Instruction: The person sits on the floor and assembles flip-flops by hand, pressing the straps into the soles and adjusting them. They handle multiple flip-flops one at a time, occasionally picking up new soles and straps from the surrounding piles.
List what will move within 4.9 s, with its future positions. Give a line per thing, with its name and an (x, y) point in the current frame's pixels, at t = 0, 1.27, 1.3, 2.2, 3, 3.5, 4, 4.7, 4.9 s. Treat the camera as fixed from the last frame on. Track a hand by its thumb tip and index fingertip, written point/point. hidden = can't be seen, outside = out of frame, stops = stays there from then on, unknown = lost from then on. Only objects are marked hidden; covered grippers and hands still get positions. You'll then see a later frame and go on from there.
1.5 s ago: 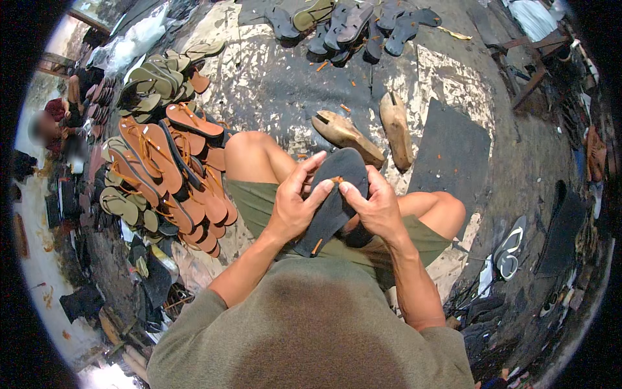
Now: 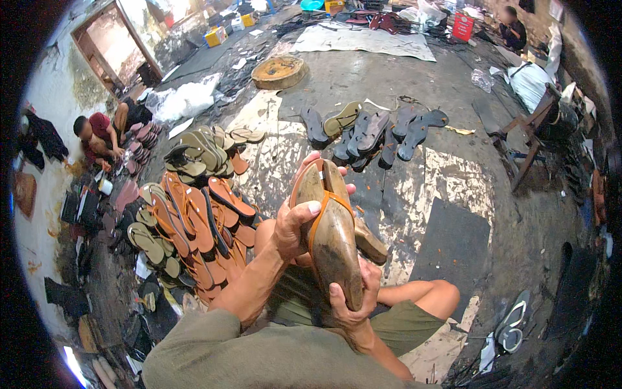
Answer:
wooden shoe last: (333, 236) hidden hidden (302, 234) (414, 233) (414, 233) (414, 233) (417, 232) (393, 222)
orange flip-flop: (323, 226) (345, 198) (343, 200) (228, 198) (201, 185) stops
olive flip-flop: (374, 130) (374, 130) (374, 130) (374, 130) (364, 127) (385, 230) (356, 287) (322, 227) (314, 202)
left hand: (317, 205)/(317, 152) (334, 234)/(326, 197) (335, 238)/(324, 199) (204, 188)/(217, 176) (359, 140)/(351, 146) (351, 235)/(353, 209) (350, 261)/(348, 249) (313, 245)/(315, 232) (308, 218)/(307, 204)
right hand: (330, 284)/(360, 262) (348, 259)/(365, 224) (348, 259)/(364, 225) (314, 254)/(317, 239) (422, 238)/(430, 229) (386, 219)/(389, 209) (360, 259)/(363, 247) (413, 240)/(429, 235) (395, 247)/(400, 238)

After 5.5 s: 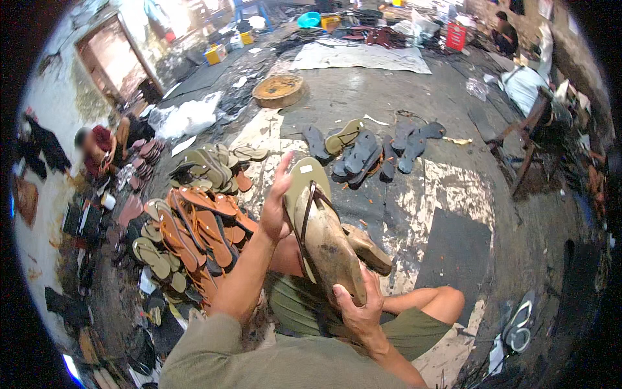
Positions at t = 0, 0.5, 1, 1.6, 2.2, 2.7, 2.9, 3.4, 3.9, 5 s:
wooden shoe last: (330, 248) (330, 246) (336, 232) (316, 301) (321, 265) (325, 235) (326, 222) (379, 241) (420, 242) hidden
olive flip-flop: (309, 209) (307, 235) (327, 224) (341, 285) (350, 234) (351, 218) (292, 217) (152, 221) (149, 231) hidden
olive flip-flop: (343, 136) (343, 136) (343, 136) (343, 136) (343, 136) (343, 136) (343, 136) (343, 136) (343, 136) (402, 235)
left hand: (287, 183)/(293, 160) (308, 214)/(301, 169) (342, 246)/(317, 225) (286, 312)/(310, 270) (337, 269)/(339, 239) (344, 272)/(316, 224) (301, 234)/(295, 209) (131, 225)/(140, 220) (262, 150)/(259, 144) (359, 215)/(355, 187)
right hand: (336, 287)/(357, 262) (333, 297)/(358, 272) (329, 287)/(349, 256) (361, 315)/(353, 338) (358, 286)/(368, 253) (351, 271)/(371, 245) (339, 278)/(369, 236) (385, 254)/(388, 249) (414, 257)/(429, 248) (414, 213)/(416, 207)

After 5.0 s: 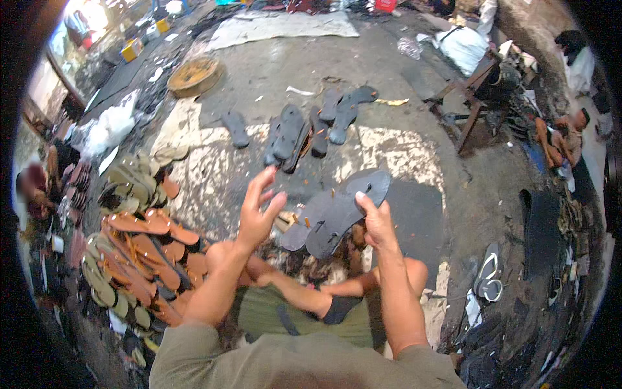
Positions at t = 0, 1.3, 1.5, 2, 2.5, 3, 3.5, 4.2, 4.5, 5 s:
wooden shoe last: (286, 223) (286, 223) (286, 223) (286, 223) (307, 237) (278, 264) (257, 266) (282, 301) (276, 313) (303, 319)
orange flip-flop: (306, 222) (310, 302) (309, 297) (314, 270) (258, 242) (247, 220) (248, 247) (311, 281) (300, 296) (300, 264)
olive flip-flop: (347, 212) (334, 128) stops
left hand: (296, 208)/(286, 176) (316, 288)/(310, 275) (311, 271)/(301, 249) (318, 290)/(298, 249) (262, 259)/(249, 234) (251, 259)/(236, 231) (190, 198)/(214, 173) (278, 316)/(259, 273) (258, 335)/(253, 285) (292, 327)/(281, 278)
right hand: (357, 192)/(358, 184) (324, 276)/(319, 268) (326, 273)/(320, 264) (318, 249)/(318, 241) (312, 248)/(318, 229) (289, 293)/(297, 264) (284, 302)/(301, 271) (333, 275)/(318, 276) (322, 314)/(309, 335) (332, 240)/(306, 240)

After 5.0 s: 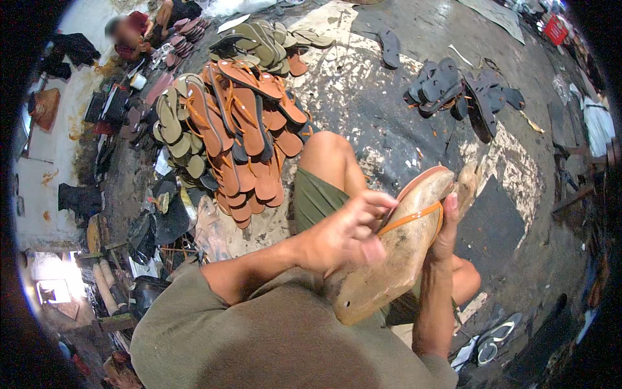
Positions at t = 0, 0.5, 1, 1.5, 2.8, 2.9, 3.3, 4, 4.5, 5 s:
wooden shoe last: (394, 253) (385, 254) (385, 194) hidden (416, 166) (414, 167) (435, 187) stops
orange flip-flop: (408, 199) (372, 221) (409, 180) (409, 160) (304, 85) stops
olive flip-flop: (389, 47) (389, 47) (389, 47) (389, 47) (386, 47) (384, 48) (439, 122) (396, 232) (431, 194) (377, 175)
left hand: (381, 255)/(391, 199) (339, 242)/(356, 248) (368, 199)/(361, 123) (397, 197)/(391, 151) (389, 65)/(387, 63) (389, 64)/(388, 61) (403, 159)/(412, 145) (398, 228)/(406, 215) (399, 232)/(421, 179) (363, 190)/(361, 163)
right hand: (453, 196)/(424, 181) (442, 191)/(411, 178) (415, 213)/(380, 200) (409, 218)/(418, 188) (412, 209)/(430, 196) (411, 210)/(428, 197) (476, 162)/(465, 155) (417, 219)/(417, 202) (440, 182)/(440, 177) (455, 206)/(462, 207)

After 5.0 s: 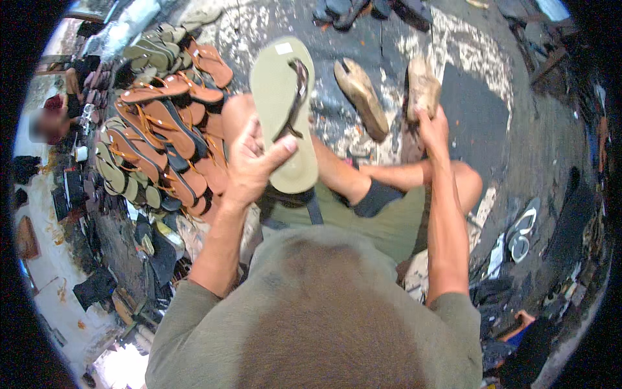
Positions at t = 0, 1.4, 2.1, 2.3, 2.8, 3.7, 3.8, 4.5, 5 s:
wooden shoe last: (422, 92) (321, 103) (307, 191) (300, 185) (290, 145) (276, 88) (290, 101) (417, 101) (413, 92)
olive flip-flop: (285, 115) (285, 78) (336, 169) (330, 163) (346, 78) (236, 64) (170, 88) (106, 157) (106, 157)
dark-soled flip-flop with orange straps: (355, 7) (355, 7) (355, 7) (355, 7) (355, 7) (355, 7) (355, 7) (355, 7) (394, 19)
left hand: (290, 137)/(279, 109) (284, 57)/(269, 14) (288, 235)/(287, 157) (272, 236)/(283, 146) (306, 121)/(311, 77) (201, 78)/(228, 65) (143, 94)/(165, 79) (269, 1)/outside (348, 6)/(353, 3)
right hand: (417, 107)/(427, 106) (333, 176)/(366, 134) (360, 208)/(343, 224) (367, 210)/(352, 234) (368, 172)/(365, 113) (311, 124)/(328, 92) (329, 124)/(338, 101) (411, 123)/(429, 112) (410, 107)/(435, 97)

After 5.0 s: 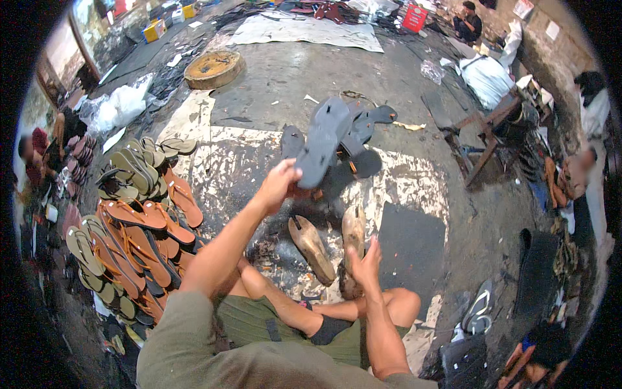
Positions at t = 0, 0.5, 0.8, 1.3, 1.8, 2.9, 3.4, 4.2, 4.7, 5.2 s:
wooden shoe last: (354, 238) (357, 252) (357, 252) (357, 252) (342, 242) (280, 273) (271, 339) (301, 348) (290, 341) (267, 314)
olive flip-flop: (324, 142) (306, 284) (306, 314) (311, 289) (276, 249) (266, 245) (287, 318) (285, 315) (273, 305) (293, 272)
dark-soled flip-flop with orange straps: (337, 178) (358, 201) stops
left hand: (300, 171)/(304, 165) (303, 264)/(301, 235) (307, 304)/(311, 288) (307, 297)/(287, 257) (267, 264)/(268, 250) (296, 278)/(257, 239) (259, 361)/(255, 305) (257, 334)/(284, 339) (260, 341)/(254, 322) (228, 305)/(267, 257)
right hand: (352, 250)/(375, 235) (311, 278)/(312, 258) (314, 289)/(312, 272) (319, 272)/(322, 259) (340, 262)/(347, 250) (278, 315)/(300, 282) (312, 341)/(301, 358) (340, 271)/(293, 273) (310, 267)/(286, 271) (324, 322)/(270, 324)

